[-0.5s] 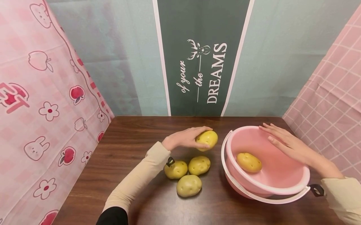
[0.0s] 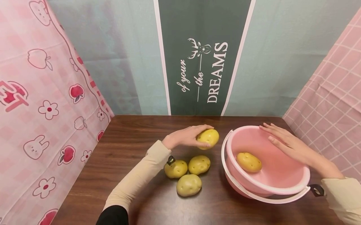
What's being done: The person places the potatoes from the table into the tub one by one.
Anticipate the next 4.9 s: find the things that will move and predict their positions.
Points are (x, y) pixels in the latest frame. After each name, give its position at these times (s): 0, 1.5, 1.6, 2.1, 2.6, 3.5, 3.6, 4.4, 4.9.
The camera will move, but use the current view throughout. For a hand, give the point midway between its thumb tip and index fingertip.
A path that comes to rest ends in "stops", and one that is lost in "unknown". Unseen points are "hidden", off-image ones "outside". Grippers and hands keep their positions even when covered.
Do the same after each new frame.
yellow potato: (208, 139) (212, 136) (212, 136) (215, 135) (217, 134) (218, 135) (219, 135) (223, 135) (227, 135)
left hand: (216, 139) (221, 136) (221, 135) (223, 135) (225, 134) (228, 135) (228, 135) (232, 136) (237, 136)

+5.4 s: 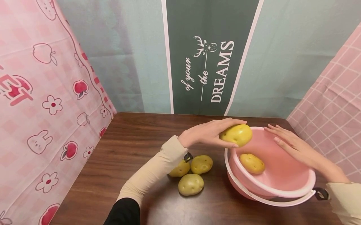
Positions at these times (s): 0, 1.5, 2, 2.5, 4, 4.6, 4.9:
yellow potato: hidden (247, 138) (249, 140) (252, 149) (254, 176) stops

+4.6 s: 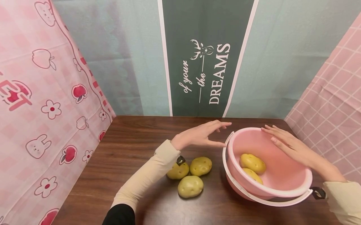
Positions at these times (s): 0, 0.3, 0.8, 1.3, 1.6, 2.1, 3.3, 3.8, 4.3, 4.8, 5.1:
left hand: (233, 137) (230, 138) (226, 139) (223, 143) (221, 145) (220, 150) (214, 163) (213, 166) stops

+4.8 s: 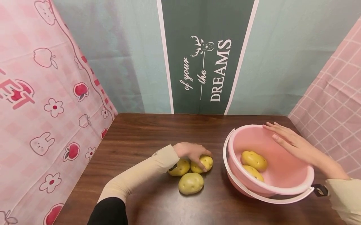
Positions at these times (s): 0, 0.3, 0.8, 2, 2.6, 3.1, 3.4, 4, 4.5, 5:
yellow potato: (201, 164) (201, 162) (204, 154) (215, 137) (219, 136) (221, 135) (223, 134) (226, 134) (229, 132) (235, 132)
left hand: (213, 166) (213, 165) (216, 156) (226, 138) (231, 138) (233, 137) (235, 136) (239, 135) (241, 134) (247, 133)

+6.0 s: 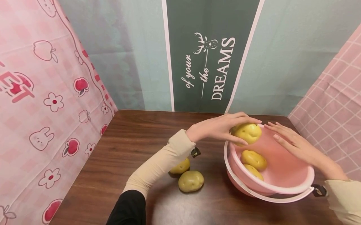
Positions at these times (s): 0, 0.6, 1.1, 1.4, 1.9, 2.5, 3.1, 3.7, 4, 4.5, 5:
yellow potato: (246, 134) (250, 138) (250, 139) (250, 139) (243, 161) stops
left hand: (260, 136) (262, 140) (263, 141) (263, 140) (254, 137) (247, 136) (239, 137) (227, 137) (220, 139) (211, 143) (207, 146)

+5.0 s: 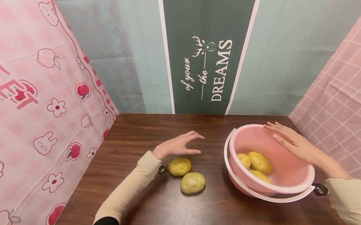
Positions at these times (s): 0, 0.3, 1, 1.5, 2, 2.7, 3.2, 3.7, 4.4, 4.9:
yellow potato: (179, 167) (179, 167) (179, 167) (179, 167) (179, 167) (180, 166) (181, 167) (182, 166) (185, 162) (189, 159)
left hand: (207, 147) (203, 149) (198, 155) (195, 159) (193, 163) (192, 166) (192, 167) (194, 167) (197, 163) (201, 161)

